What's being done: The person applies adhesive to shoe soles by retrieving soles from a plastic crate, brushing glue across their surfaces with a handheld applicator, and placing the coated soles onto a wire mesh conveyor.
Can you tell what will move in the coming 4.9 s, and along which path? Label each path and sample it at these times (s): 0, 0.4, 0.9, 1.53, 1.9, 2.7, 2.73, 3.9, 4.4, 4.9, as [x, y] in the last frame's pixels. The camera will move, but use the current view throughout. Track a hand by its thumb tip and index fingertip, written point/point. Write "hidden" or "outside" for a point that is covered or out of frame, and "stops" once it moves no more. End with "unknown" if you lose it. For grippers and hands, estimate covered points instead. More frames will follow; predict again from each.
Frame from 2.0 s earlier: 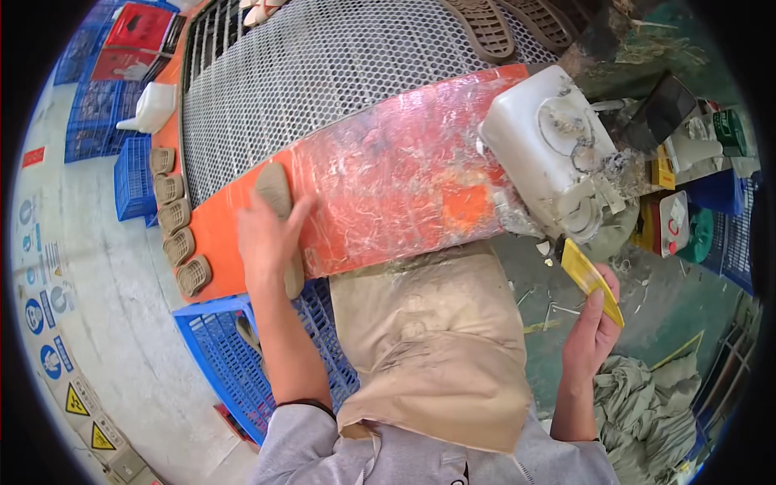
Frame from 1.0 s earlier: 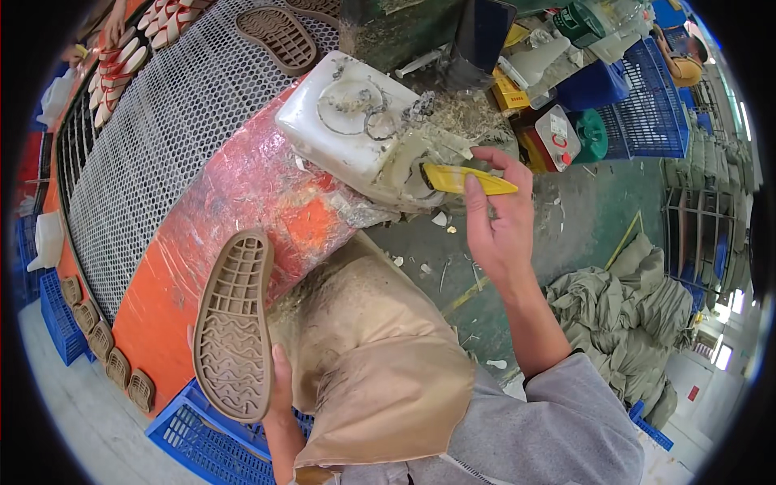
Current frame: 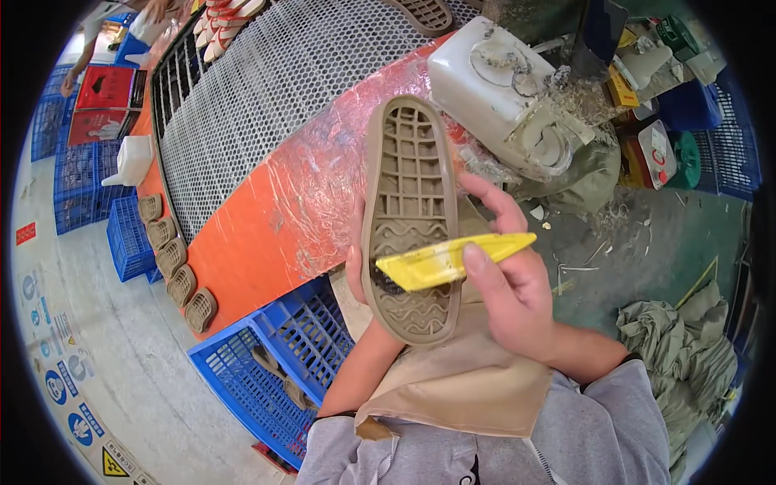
yellow glue brush: [451, 261] [455, 345] [465, 352] [576, 245] [590, 160] [466, 218] [465, 216] [449, 345] [546, 248] [478, 304]
tan shoe sole: [411, 221] [414, 248] [444, 326] [418, 272] [377, 215] [418, 220] [417, 221] [442, 328] [446, 286] [346, 157]
left hand: [356, 255]/[365, 194] [410, 255]/[353, 204] [455, 372]/[511, 310] [305, 242]/[327, 211] [379, 210]/[361, 173] [358, 219]/[393, 190] [358, 220]/[392, 190] [453, 263]/[474, 220] [443, 250]/[479, 260] [307, 147]/[342, 122]
right hand: [467, 257]/[446, 248] [465, 339]/[447, 329] [458, 394]/[451, 358] [588, 244]/[568, 246] [596, 166]/[590, 169] [484, 221]/[458, 208] [482, 222]/[457, 208] [452, 352]/[445, 345] [553, 255]/[532, 241] [483, 307]/[470, 281]

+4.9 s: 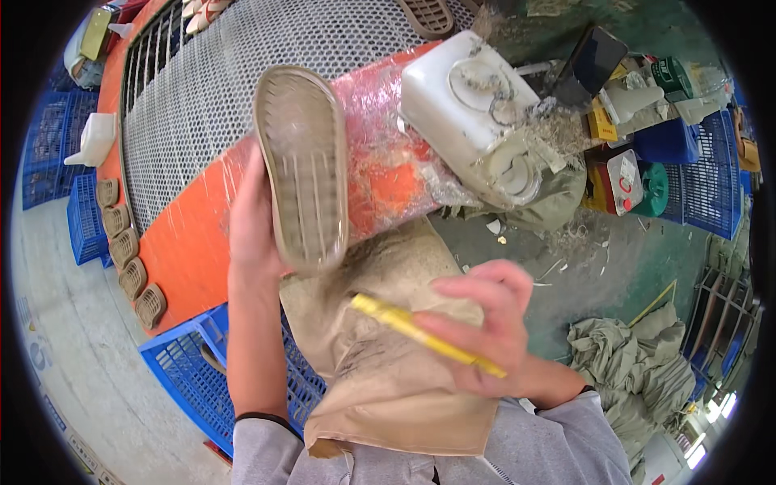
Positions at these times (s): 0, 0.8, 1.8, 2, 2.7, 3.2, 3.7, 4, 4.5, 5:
yellow glue brush: [427, 335] [494, 228] [530, 228] [573, 208] [556, 191] [569, 205] [360, 278] [359, 248] [359, 351] [374, 377]
tan shoe sole: [302, 167] [378, 12] stops
tan shoe sole: hidden hidden [208, 386] [171, 392] [257, 270] [250, 259] [300, 252] [323, 248] [322, 255] [340, 297]
left hand: [262, 152]/[303, 127] [139, 302]/[132, 292] [194, 389]/[198, 376] [170, 408]/[163, 389] [270, 289]/[230, 267] [287, 277]/[251, 241] [245, 290]/[272, 222] [258, 292]/[277, 218] [257, 291]/[265, 216] [256, 330]/[279, 236]
right hand: [432, 337]/[420, 313] [513, 240]/[496, 220] [539, 241]/[525, 224] [578, 217]/[569, 202] [559, 196]/[552, 191] [579, 212]/[566, 201] [387, 271]/[357, 272] [381, 243]/[354, 247] [374, 346]/[352, 331] [380, 385]/[361, 375]

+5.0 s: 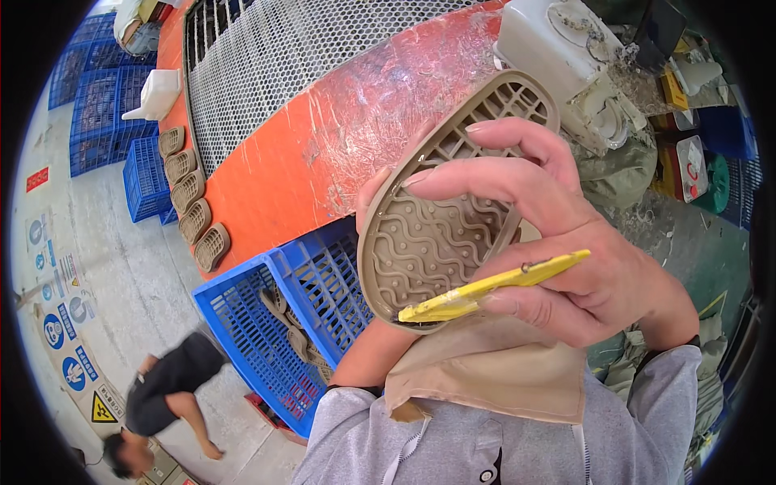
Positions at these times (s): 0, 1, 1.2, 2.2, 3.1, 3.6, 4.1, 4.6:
yellow glue brush: [491, 287] [608, 266] [628, 253] [594, 200] [510, 266] [499, 303] [600, 208] [605, 184]
tan shoe sole: [451, 204] [518, 263] [515, 259] [460, 146] [452, 154] [464, 280] [487, 239] outside
left hand: [353, 233]/[385, 141] [541, 330]/[508, 165] [509, 351]/[512, 177] [403, 153]/[451, 115] [392, 155]/[448, 108] [473, 210]/[513, 187] [476, 195]/[507, 210] outside
right hand: [498, 296]/[474, 288] [606, 269]/[595, 258] [636, 260]/[626, 252] [614, 196]/[592, 190] [522, 266]/[503, 259] [511, 295]/[498, 292] [592, 225]/[578, 204] [609, 203]/[596, 182]

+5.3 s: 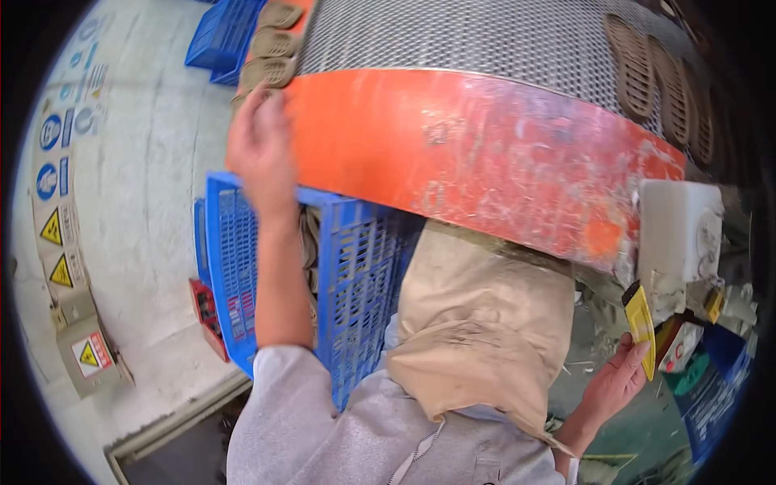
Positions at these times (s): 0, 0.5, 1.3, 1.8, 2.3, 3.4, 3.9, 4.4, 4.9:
yellow glue brush: [640, 327] [614, 316] [608, 312] [598, 298] [621, 327] [671, 325] [642, 352] [596, 287] [545, 376]
tan shoe sole: hidden hidden [277, 223] [245, 171] [373, 101] [443, 201] [517, 225] [557, 258] [570, 274]
tan shoe sole: hidden hidden [287, 231] [276, 188] [371, 129] [380, 135] stops
left hand: [278, 118]/[272, 96] [322, 238]/[295, 226] [293, 258]/[277, 255] [220, 249]/[237, 202] [339, 112]/[350, 103] [438, 223]/[445, 173] [514, 265]/[505, 196] [516, 303]/[541, 210] [537, 314]/[533, 194]
right hand: [644, 348]/[637, 328] [620, 340]/[616, 313] [611, 327]/[599, 316] [603, 313]/[589, 301] [620, 341]/[611, 330] [671, 331]/[671, 323] [649, 360]/[650, 339] [605, 297]/[587, 289] [553, 382]/[546, 362]

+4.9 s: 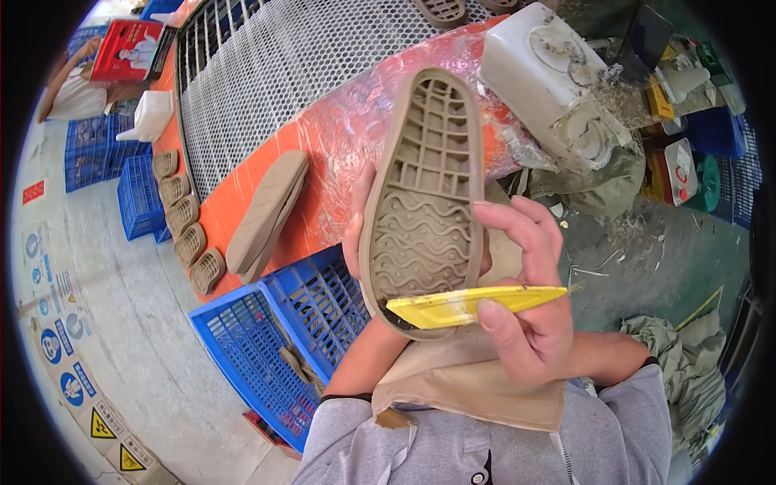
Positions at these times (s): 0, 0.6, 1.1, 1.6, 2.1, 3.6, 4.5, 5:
yellow glue brush: [473, 306] [476, 331] [578, 290] [628, 157] [622, 196] [476, 326] [556, 255] [583, 218]
tan shoe sole: [426, 204] [444, 296] [484, 283] [450, 165] [439, 178] [455, 308] [375, 104] [392, 3]
left hand: [410, 258]/[350, 173] [469, 307]/[472, 179] [500, 358]/[521, 217] [378, 185]/[416, 140] [367, 178]/[428, 146] [479, 221]/[521, 213] [327, 91]/[364, 74] outside/[380, 11]
right hand: [482, 306]/[468, 292] [477, 354]/[457, 347] [586, 307]/[565, 299] [633, 166]/[623, 160] [634, 196]/[621, 192] [481, 335]/[467, 320] [556, 265]/[539, 242] [593, 229]/[577, 214]

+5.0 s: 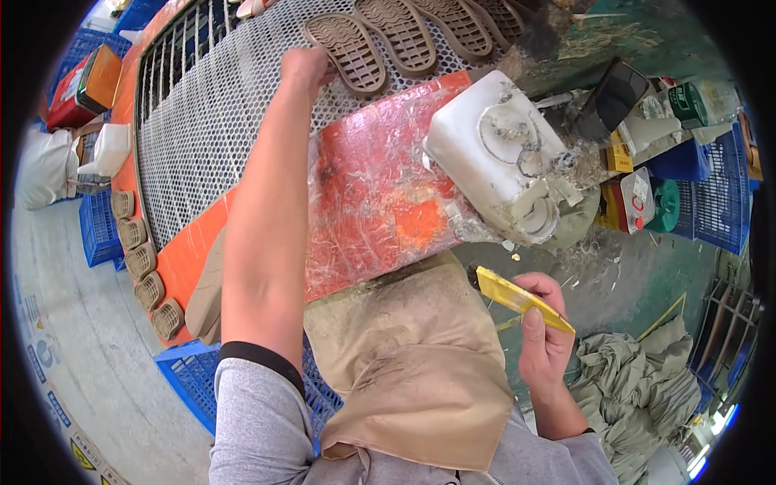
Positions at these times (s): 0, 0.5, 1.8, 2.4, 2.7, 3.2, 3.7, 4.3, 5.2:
yellow glue brush: [519, 298] [517, 277] [585, 250] [420, 293] [416, 348] [424, 406] [432, 432] [504, 389] [577, 227]
tan shoe sole: [206, 285] [224, 273] [297, 297] [386, 314] [388, 311] [389, 364] [405, 408] [438, 409] [364, 266]
left hand: [324, 41]/[334, 57] [232, 282]/[215, 251] [330, 315]/[302, 280] [373, 342]/[343, 264] [372, 326]/[320, 253] [375, 373]/[348, 270] [405, 419]/[406, 306] [409, 453]/[453, 336] [303, 269]/[340, 221]
right hand: [528, 310]/[514, 294] [525, 288]/[510, 276] [594, 260]/[584, 246] [440, 294]/[410, 288] [433, 345]/[415, 341] [433, 413]/[426, 401] [428, 440]/[414, 423] [503, 409]/[491, 392] [577, 237]/[570, 237]

